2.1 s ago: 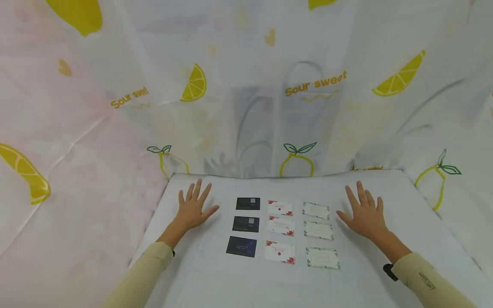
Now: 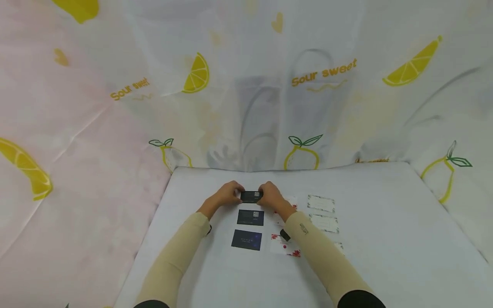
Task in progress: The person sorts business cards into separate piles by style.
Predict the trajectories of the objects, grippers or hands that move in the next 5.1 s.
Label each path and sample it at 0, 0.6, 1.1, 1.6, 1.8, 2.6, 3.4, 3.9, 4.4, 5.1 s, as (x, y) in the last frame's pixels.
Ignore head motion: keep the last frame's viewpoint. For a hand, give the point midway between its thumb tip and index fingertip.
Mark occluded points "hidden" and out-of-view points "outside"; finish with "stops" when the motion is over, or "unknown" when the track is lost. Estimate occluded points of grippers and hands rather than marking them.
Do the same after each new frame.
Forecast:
left hand: (239, 197) (237, 197) (235, 196) (235, 196) (235, 196) (235, 197) (236, 197) (236, 197) (239, 197) (241, 210)
right hand: (254, 198) (251, 197) (248, 197) (248, 197) (248, 197) (249, 197) (249, 198) (250, 198) (256, 193) (254, 210)

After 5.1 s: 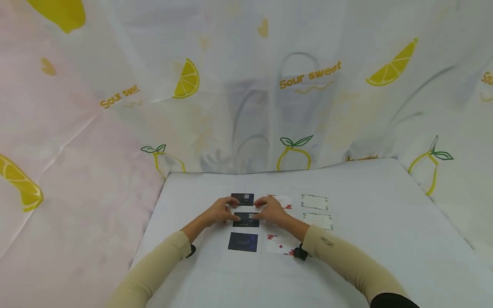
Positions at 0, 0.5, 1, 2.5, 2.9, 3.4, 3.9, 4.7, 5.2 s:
black business card with QR code: (246, 220) (246, 219) (246, 219) (245, 196) (244, 195) (242, 192) (241, 190) (242, 197) (242, 198)
left hand: (235, 212) (236, 218) (236, 218) (233, 195) (231, 196) (229, 193) (229, 192) (230, 198) (230, 199)
right hand: (248, 212) (246, 219) (249, 219) (250, 193) (248, 194) (244, 194) (243, 191) (244, 198) (243, 200)

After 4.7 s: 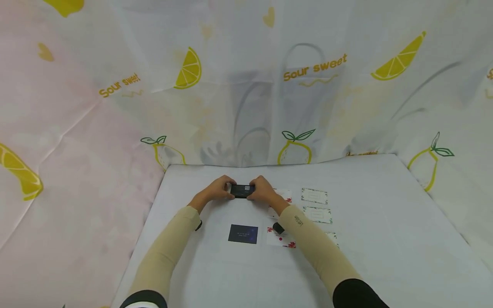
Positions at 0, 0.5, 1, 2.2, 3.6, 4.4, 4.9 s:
left hand: (230, 191) (230, 193) (230, 192) (229, 193) (230, 192) (230, 219) (233, 230)
right hand: (244, 192) (244, 193) (244, 193) (244, 193) (246, 191) (248, 213) (246, 226)

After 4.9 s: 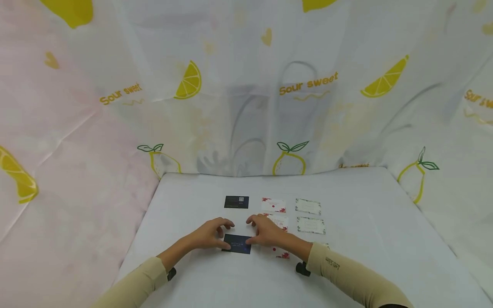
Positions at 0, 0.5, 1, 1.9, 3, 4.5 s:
navy blue business card: (237, 244) (237, 244) (237, 244) (239, 237) (237, 211) (239, 202)
left hand: (228, 238) (228, 242) (226, 245) (227, 239) (225, 212) (226, 203)
right hand: (241, 234) (240, 243) (240, 247) (241, 233) (237, 212) (240, 203)

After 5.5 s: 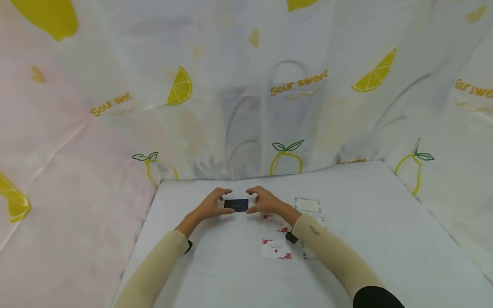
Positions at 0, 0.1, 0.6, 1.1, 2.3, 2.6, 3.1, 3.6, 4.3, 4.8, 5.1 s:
left hand: (229, 202) (231, 200) (247, 205) (262, 202) (261, 206) (262, 205) (262, 205) (262, 206) (264, 200) (266, 217) (264, 220)
right hand: (242, 202) (245, 202) (267, 202) (273, 202) (274, 205) (274, 205) (275, 205) (274, 205) (276, 200) (278, 216) (277, 221)

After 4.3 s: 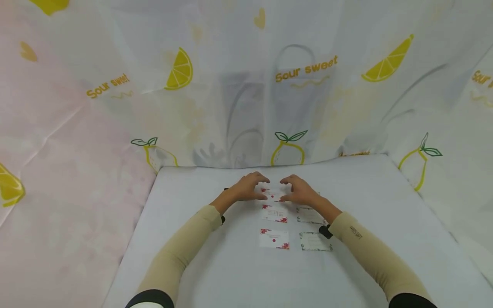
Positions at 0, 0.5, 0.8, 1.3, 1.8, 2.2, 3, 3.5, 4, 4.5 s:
white card with red flowers: (274, 214) (274, 214) (275, 213) (274, 213) (274, 213) (274, 213) (274, 206) (273, 205) (274, 202) (274, 193)
left hand: (264, 192) (266, 209) (263, 211) (264, 213) (264, 214) (264, 213) (262, 207) (262, 207) (262, 204) (263, 194)
right hand: (276, 192) (278, 208) (277, 213) (276, 215) (276, 215) (277, 210) (278, 206) (276, 209) (277, 205) (277, 194)

